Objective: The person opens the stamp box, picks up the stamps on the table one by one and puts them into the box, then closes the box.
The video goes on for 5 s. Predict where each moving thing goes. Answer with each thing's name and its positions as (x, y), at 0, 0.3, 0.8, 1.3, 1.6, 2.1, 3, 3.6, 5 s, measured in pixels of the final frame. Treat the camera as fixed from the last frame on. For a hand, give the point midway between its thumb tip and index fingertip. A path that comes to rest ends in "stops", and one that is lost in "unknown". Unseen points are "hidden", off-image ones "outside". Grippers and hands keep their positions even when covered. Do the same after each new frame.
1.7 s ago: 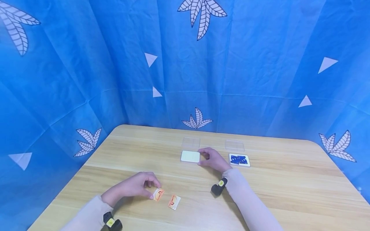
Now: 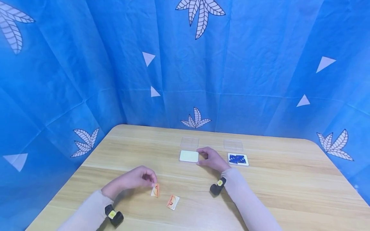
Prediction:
orange and white stamp: (156, 191) (160, 181) (170, 168) (182, 159) (189, 156) (195, 155) stops
left hand: (153, 186) (156, 177) (167, 164) (179, 154) (185, 152) (190, 150) stops

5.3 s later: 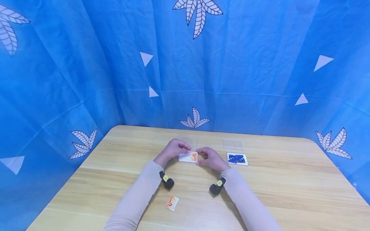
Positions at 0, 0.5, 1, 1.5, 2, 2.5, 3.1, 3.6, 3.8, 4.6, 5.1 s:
left hand: (188, 151) (184, 153) (177, 167) (171, 182) (171, 197) (169, 202) (168, 202) (168, 202) (167, 203) (167, 203) (167, 200)

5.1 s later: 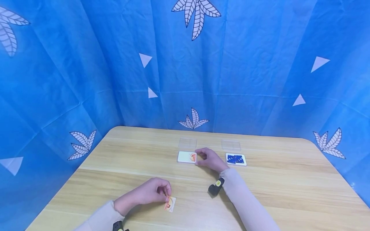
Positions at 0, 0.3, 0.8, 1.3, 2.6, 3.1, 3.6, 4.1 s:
orange and white stamp: (170, 204) (171, 200) (173, 189) (174, 170) (183, 156) stops
left hand: (166, 200) (168, 196) (170, 184) (170, 166) (178, 152) stops

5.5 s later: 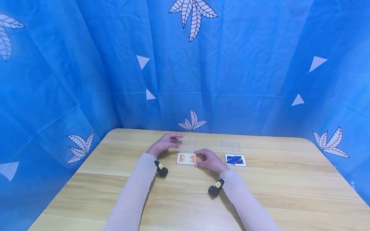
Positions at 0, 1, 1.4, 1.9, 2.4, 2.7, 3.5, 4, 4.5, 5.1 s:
clear plastic box lid: (187, 145) (187, 145) (187, 145) (186, 145) (184, 146) (181, 145) (183, 150) (185, 156) stops
left hand: (180, 142) (179, 143) (179, 143) (179, 144) (176, 144) (173, 142) (173, 150) (176, 154) stops

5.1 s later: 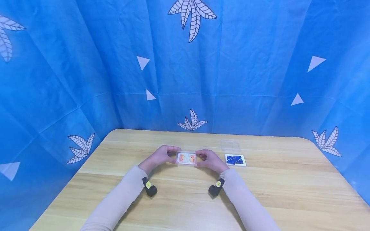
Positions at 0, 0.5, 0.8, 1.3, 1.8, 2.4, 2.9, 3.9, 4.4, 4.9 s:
left hand: (177, 157) (178, 157) (178, 158) (178, 158) (178, 158) (176, 157) (176, 157) (177, 153) (179, 148) (184, 145)

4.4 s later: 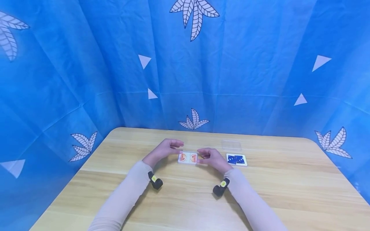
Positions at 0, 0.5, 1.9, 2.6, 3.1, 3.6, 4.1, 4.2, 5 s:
left hand: (180, 148) (186, 145) (210, 141) (220, 142) (223, 143) (224, 144) stops
right hand: (195, 157) (196, 159) (231, 162) (242, 159) stops

